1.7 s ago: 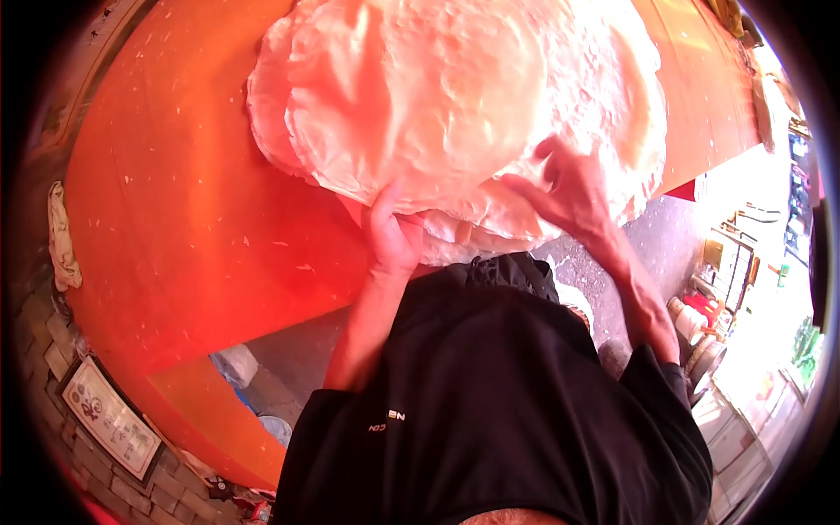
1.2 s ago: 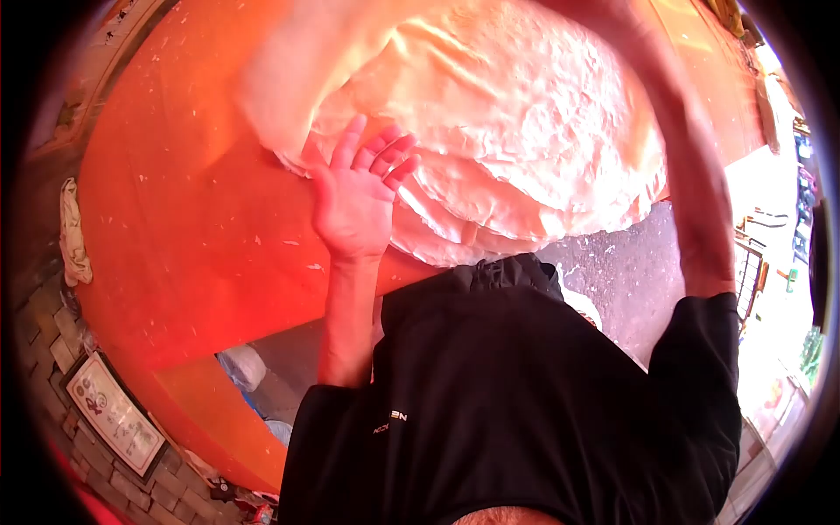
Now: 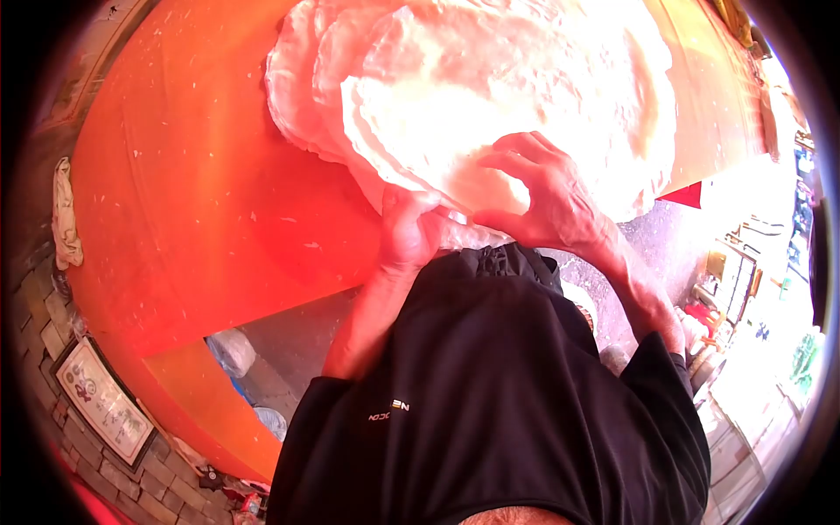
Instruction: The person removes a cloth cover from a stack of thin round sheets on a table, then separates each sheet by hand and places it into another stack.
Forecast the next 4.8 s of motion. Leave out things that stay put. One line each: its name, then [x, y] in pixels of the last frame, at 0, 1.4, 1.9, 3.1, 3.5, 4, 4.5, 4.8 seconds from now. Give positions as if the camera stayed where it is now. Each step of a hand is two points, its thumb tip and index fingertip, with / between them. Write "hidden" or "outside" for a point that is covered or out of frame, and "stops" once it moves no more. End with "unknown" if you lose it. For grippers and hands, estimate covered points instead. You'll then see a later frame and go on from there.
small stack of thin round sheets: [453, 138] [440, 85] [465, 37] [445, 46] outside [467, 29] [488, 55] [475, 61]
left hand: [423, 186]/[431, 144] [433, 162]/[445, 134] [413, 122]/[401, 112] [373, 102]/[390, 90] [404, 114]/[421, 113] [451, 128]/[448, 121] [453, 122]/[451, 125] [456, 114]/[459, 123]
right hand: [494, 208]/[496, 161] [497, 146]/[493, 133] [557, 32]/[557, 28] [434, 118]/[431, 102] outside [573, 29]/[566, 24] [547, 117]/[537, 94] [529, 126]/[515, 97]

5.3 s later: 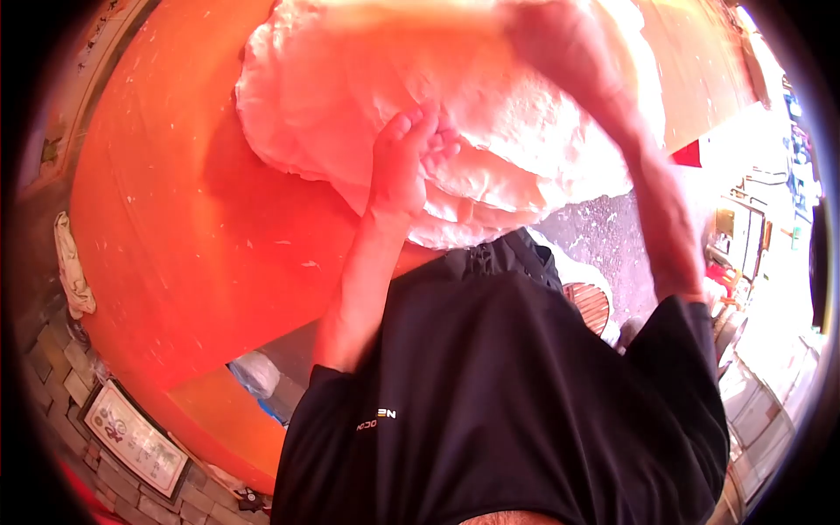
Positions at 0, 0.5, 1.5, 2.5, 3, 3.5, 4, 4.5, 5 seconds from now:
small stack of thin round sheets: [427, 13] [470, 32] [547, 77] [539, 82] [535, 88] [637, 97] [562, 107] [493, 123] [562, 96]
left hand: [426, 118]/[436, 115] [474, 152]/[478, 154] [509, 145]/[517, 139] [508, 137]/[502, 125] [507, 140]/[508, 128] [509, 175]/[522, 176] [471, 196]/[487, 204] [469, 217]/[484, 217] [451, 201]/[455, 179]
right hand: [508, 64]/[501, 55] outside [579, 138]/[577, 126] [555, 136]/[565, 127] [526, 156]/[545, 129] [695, 104]/[692, 94] [659, 101]/[653, 91] [479, 223]/[488, 205] [620, 125]/[618, 112]

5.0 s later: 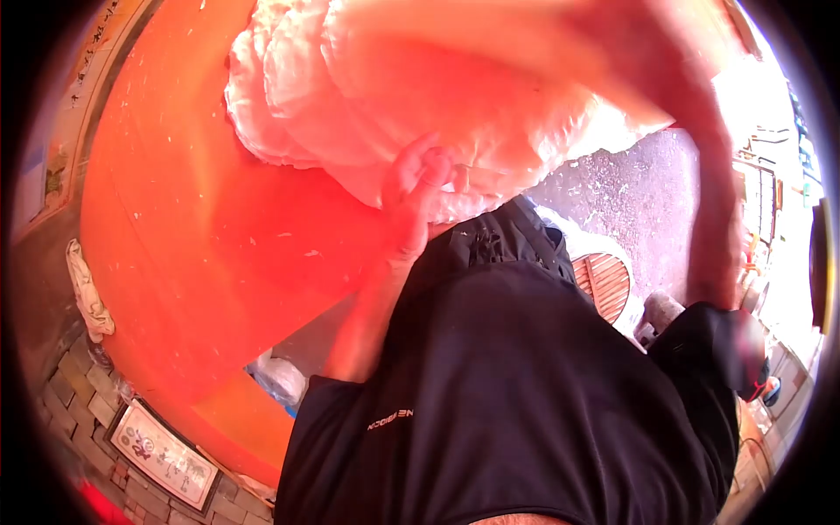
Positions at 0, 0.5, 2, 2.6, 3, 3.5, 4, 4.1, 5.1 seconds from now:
small stack of thin round sheets: [525, 33] [466, 42] [452, 63] [559, 19] [520, 34] [469, 59] [489, 15] outside [697, 44]
thin round white sheet: hidden hidden hidden [462, 72] [481, 54] hidden hidden hidden hidden
left hand: [437, 161]/[441, 142] [405, 154]/[404, 147] [417, 128]/[444, 118] [458, 85]/[472, 79] [445, 117]/[445, 110] [438, 147]/[447, 149] [437, 121]/[456, 114] [434, 123]/[454, 113] [500, 82]/[498, 82]
right hand: [591, 50]/[586, 39] [507, 95]/[504, 88] [488, 122]/[489, 111] outside [627, 19]/[626, 8] [516, 126]/[515, 125] [540, 101]/[533, 95] [534, 109]/[532, 102] [749, 58]/[739, 51]

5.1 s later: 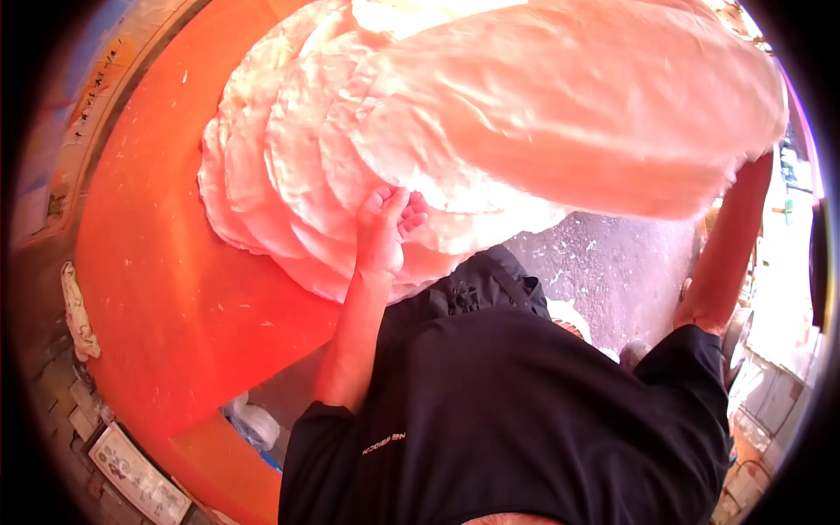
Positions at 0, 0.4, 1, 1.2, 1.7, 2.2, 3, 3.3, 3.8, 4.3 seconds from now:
small stack of thin round sheets: [617, 105] [699, 126] [572, 76] [579, 95] [618, 92] [235, 195] [236, 331] [229, 322] stops
small stack of thin round sheets: [420, 10] [420, 10] [420, 10] [420, 10] [420, 10] [420, 10] [420, 10] [420, 10] [442, 18] [427, 55]
thin round white sheet: [440, 151] [436, 129] stops
left hand: [401, 189]/[404, 185] [492, 138]/[488, 136] [495, 97]/[534, 90] [530, 107]/[521, 99] [551, 71]/[543, 56] [178, 333]/[171, 317] [258, 393]/[260, 382] [272, 380]/[257, 377] [293, 354]/[286, 352] [446, 144]/[453, 134]
right hand: [686, 101]/[675, 96] [740, 92]/[729, 82] [646, 108]/[630, 101] [647, 119]/[632, 112] [684, 87]/[670, 76] [220, 4]/[213, 18] [239, 305]/[247, 298] [267, 285]/[240, 275] [506, 55]/[488, 39] [505, 93]/[505, 91]

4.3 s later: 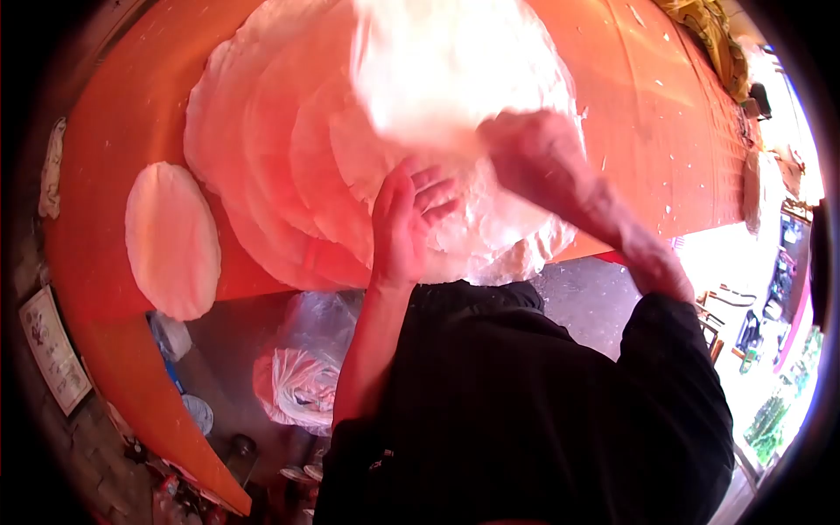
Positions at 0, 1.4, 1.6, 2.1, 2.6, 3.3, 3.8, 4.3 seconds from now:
small stack of thin round sheets: [446, 66] [462, 146] [465, 137] [638, 97] [461, 185] [456, 211] [598, 128] [631, 103]
thin round white sheet: hidden hidden hidden [441, 148] [452, 207] hidden hidden hidden
left hand: [407, 174]/[425, 163] [414, 163]/[423, 175] [415, 177]/[425, 179] [368, 210]/[376, 208] [359, 228]/[377, 225] [355, 212]/[377, 212] [366, 139]/[358, 118] [380, 81]/[375, 72]
right hand: [500, 146]/[502, 143] [464, 190]/[460, 160] [457, 173]/[462, 175] outside/[683, 1] [441, 204]/[440, 202] [442, 256]/[445, 239] [593, 71]/[607, 81] [642, 19]/[648, 30]

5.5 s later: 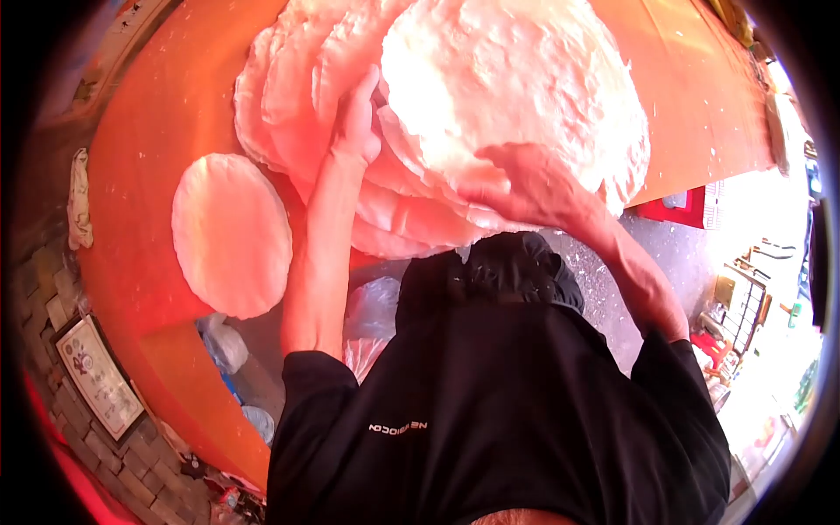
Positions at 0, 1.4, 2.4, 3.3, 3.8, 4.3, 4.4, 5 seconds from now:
small stack of thin round sheets: [492, 98] [478, 85] [488, 109] [503, 74] [440, 112] [436, 115] [437, 111] [432, 100]
left hand: [377, 69]/[391, 68] [393, 156]/[393, 148] [458, 179]/[487, 159] [414, 192]/[418, 194] [433, 194]/[438, 186] [434, 175]/[431, 153] stops
right hand: [476, 189]/[487, 152] [557, 130]/[548, 129] [540, 195]/[537, 177] [525, 122]/[506, 103] [496, 162]/[478, 152] [481, 170]/[474, 143] [480, 168]/[470, 141] [464, 142]/[467, 143]

